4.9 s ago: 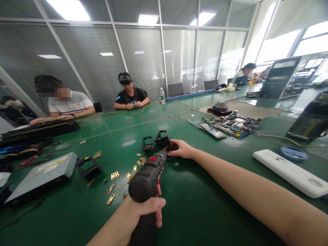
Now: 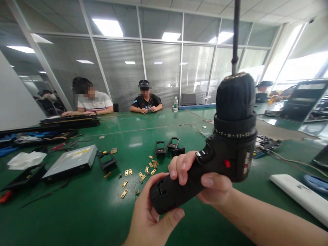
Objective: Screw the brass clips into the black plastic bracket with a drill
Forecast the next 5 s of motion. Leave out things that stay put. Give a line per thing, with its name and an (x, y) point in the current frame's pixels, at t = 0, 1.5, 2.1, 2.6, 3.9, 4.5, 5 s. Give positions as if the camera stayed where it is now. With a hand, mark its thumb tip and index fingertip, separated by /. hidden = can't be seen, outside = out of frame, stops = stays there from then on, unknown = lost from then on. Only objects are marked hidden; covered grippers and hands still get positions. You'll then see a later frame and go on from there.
black cordless drill with red switches: (220, 157) (219, 123) (236, 118) (250, 111) (236, 120) (209, 132) (200, 137)
black plastic bracket with brass contacts: (178, 152) (178, 152) (178, 152) (178, 152) (171, 166) (157, 172) (157, 172)
left hand: (182, 207)/(166, 177) (170, 195)/(173, 179) (169, 179)/(172, 173) (143, 172)/(145, 173) (168, 160)/(165, 152) (134, 175)/(131, 165) (109, 184)/(108, 170)
right hand: (206, 186)/(189, 174) (205, 132)/(205, 123) (213, 126)/(211, 118) (214, 121)/(215, 116) (202, 133)/(202, 125) (189, 144)/(188, 135) (183, 147)/(184, 142)

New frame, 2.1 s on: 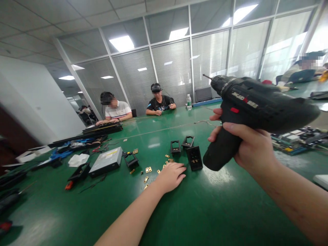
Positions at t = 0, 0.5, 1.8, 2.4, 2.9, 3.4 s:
black cordless drill with red switches: (246, 113) (261, 104) (246, 114) (219, 129) (211, 135) (211, 134)
black plastic bracket with brass contacts: (194, 159) (194, 159) (185, 163) (172, 169) stops
left hand: (186, 175)/(188, 170) (161, 169)/(163, 170) (183, 158)/(180, 151) (153, 171)/(150, 163) (134, 178)/(132, 167) (134, 178)/(130, 167)
right hand: (221, 123)/(219, 115) (221, 118)/(222, 112) (209, 131)/(210, 123) (199, 142)/(198, 133) (194, 145)/(195, 140) (195, 145)/(196, 139)

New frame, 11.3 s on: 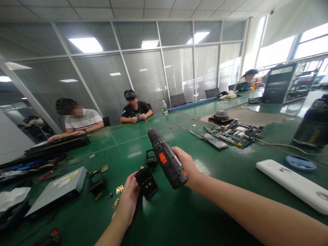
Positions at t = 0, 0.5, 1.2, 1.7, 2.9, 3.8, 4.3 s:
black and orange cordless drill: (168, 161) (175, 153) (177, 154) (177, 157) (184, 164) stops
left hand: (135, 175)/(140, 173) (140, 176)/(143, 174) (140, 177)/(144, 175) (132, 175)/(140, 178) (137, 168)/(144, 169) (139, 170)/(144, 169) (141, 181)/(145, 168)
right hand: (169, 163)/(166, 156) (165, 165)/(164, 162) (168, 161)/(167, 158) (169, 170)/(167, 164) (174, 181)/(174, 173) stops

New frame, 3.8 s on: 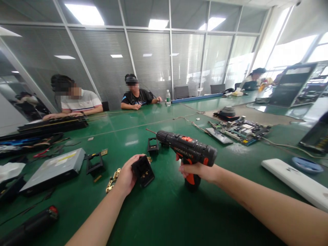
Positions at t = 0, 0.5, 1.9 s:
left hand: (140, 156)/(144, 156) (144, 167)/(146, 155) (131, 154)/(136, 153)

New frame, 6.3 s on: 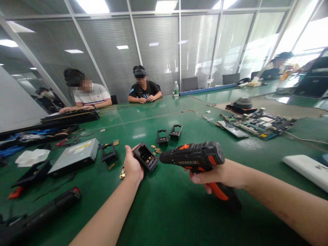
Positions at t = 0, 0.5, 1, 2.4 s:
black and orange cordless drill: (197, 161) (195, 165) (195, 170) (194, 167)
left hand: (127, 146)/(140, 145) (139, 148)/(143, 146) stops
right hand: (193, 184)/(189, 174) (197, 192)/(184, 176) (196, 196)/(189, 184) (200, 198)/(190, 182)

